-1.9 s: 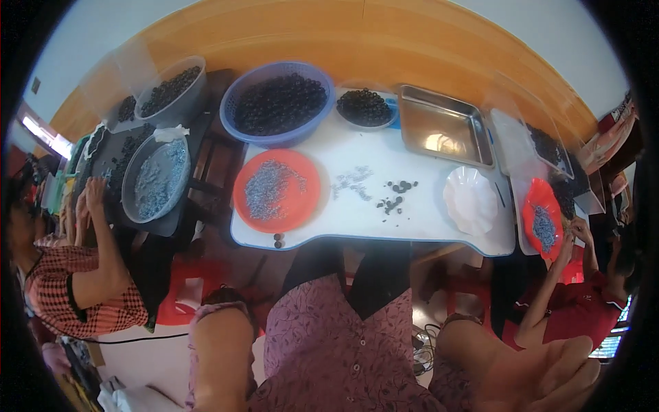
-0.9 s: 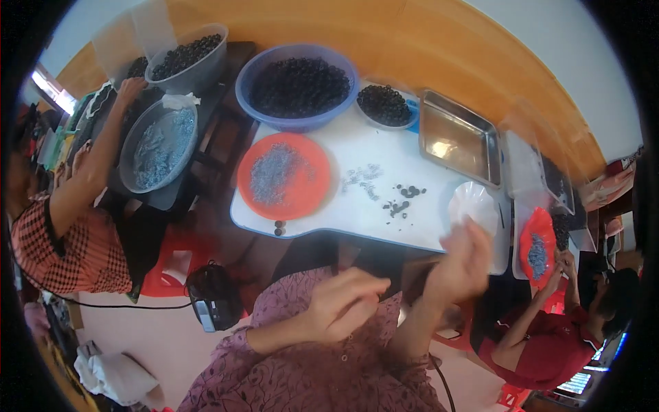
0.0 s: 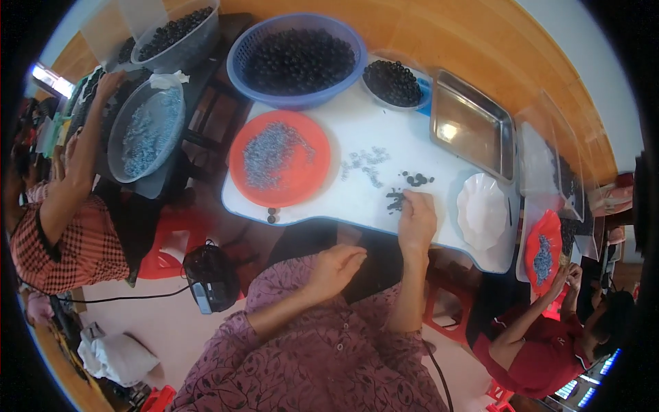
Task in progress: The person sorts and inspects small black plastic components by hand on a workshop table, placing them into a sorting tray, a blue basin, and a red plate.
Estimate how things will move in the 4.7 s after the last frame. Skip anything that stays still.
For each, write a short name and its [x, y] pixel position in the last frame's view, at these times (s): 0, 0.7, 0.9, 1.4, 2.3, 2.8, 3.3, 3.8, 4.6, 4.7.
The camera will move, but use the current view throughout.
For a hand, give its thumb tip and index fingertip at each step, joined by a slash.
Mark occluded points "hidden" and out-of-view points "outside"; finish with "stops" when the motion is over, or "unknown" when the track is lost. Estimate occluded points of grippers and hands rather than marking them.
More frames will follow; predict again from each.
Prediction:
left hand: [362, 258]/[363, 252] [369, 229]/[370, 221] [371, 224]/[372, 216] [402, 202]/[397, 197] [346, 210]/[357, 205] [346, 213]/[356, 208] [344, 213]/[355, 208] stops
right hand: [410, 203]/[408, 192] [417, 221]/[418, 212] [422, 225]/[423, 218] [428, 227]/[430, 220] [392, 195]/[392, 188] [389, 184]/[387, 175] [369, 180]/[366, 174] [383, 182]/[378, 177] [383, 178]/[384, 177] [383, 180]/[384, 179]

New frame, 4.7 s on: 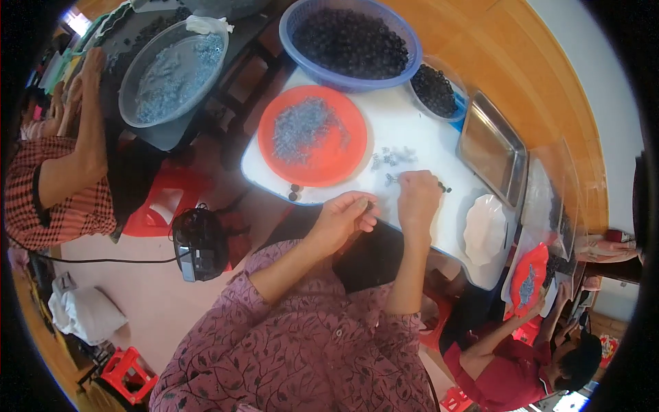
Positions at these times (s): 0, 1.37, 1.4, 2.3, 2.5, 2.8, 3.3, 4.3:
small round black plastic component: [370, 206] hidden hidden hidden hidden [387, 199] [387, 207] [388, 217]
left hand: [363, 200]/[374, 200] [387, 206]/[385, 202] [388, 206]/[386, 203] [384, 192]/[376, 193] [386, 191]/[382, 182] [381, 197]/[392, 190] [377, 204]/[390, 197] [381, 218]/[392, 210]
right hand: [404, 180]/[405, 179] [394, 214]/[397, 214] [395, 213]/[398, 213] [401, 216]/[406, 215] [402, 215]/[408, 214] [405, 218]/[410, 216] [402, 221]/[408, 219] [393, 225]/[397, 222]

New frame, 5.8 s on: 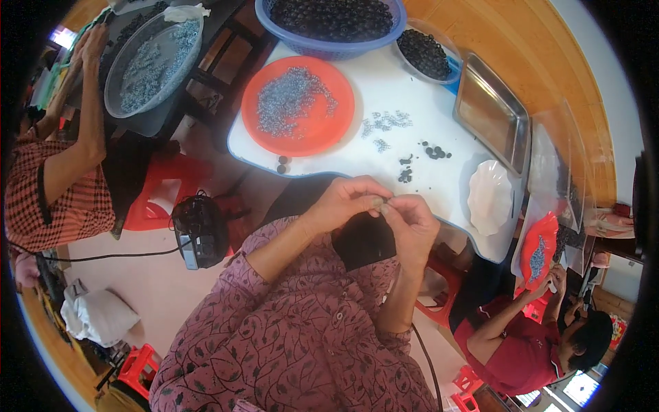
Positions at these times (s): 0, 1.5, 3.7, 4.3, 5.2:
left hand: [378, 199]/[389, 194] [370, 188]/[385, 183] [376, 191]/[385, 186] stops
right hand: [387, 204]/[394, 202] [415, 180]/[416, 173] [387, 202]/[394, 193] stops

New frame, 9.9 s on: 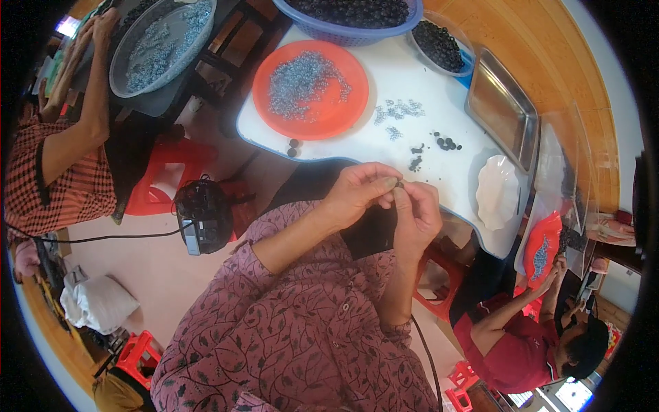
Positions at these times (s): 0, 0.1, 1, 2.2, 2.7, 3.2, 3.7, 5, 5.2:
left hand: [389, 181]/[399, 176] [388, 180]/[399, 177] [388, 178]/[399, 172] [388, 179]/[398, 174] [392, 187]/[396, 177] [393, 187]/[397, 174] [391, 186]/[396, 179] [394, 198]/[399, 180] [395, 198]/[403, 181]

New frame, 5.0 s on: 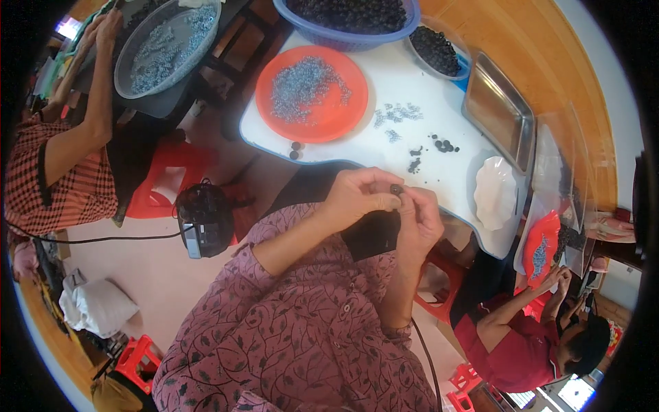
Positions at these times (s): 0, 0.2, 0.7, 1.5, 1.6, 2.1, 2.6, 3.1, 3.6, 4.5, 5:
small round black plastic component: hidden hidden hidden hidden hidden hidden hidden hidden hidden [424, 145] [417, 159]
left hand: [393, 198]/[399, 181] [395, 198]/[402, 182] [393, 199]/[400, 189] [393, 194]/[399, 186] [393, 193]/[399, 186] [382, 131]/[385, 121] [348, 7]/outside [396, 120]/[398, 116] [439, 143]/[441, 140] [425, 151]/[426, 144] [412, 162]/[416, 155]
right hand: [402, 196]/[405, 190] [404, 196]/[406, 191] [404, 200]/[404, 198] [401, 196]/[399, 198] [400, 195]/[399, 198] [411, 184]/[415, 179] [407, 188]/[410, 181] [409, 182]/[414, 171] [407, 184]/[410, 177] stops

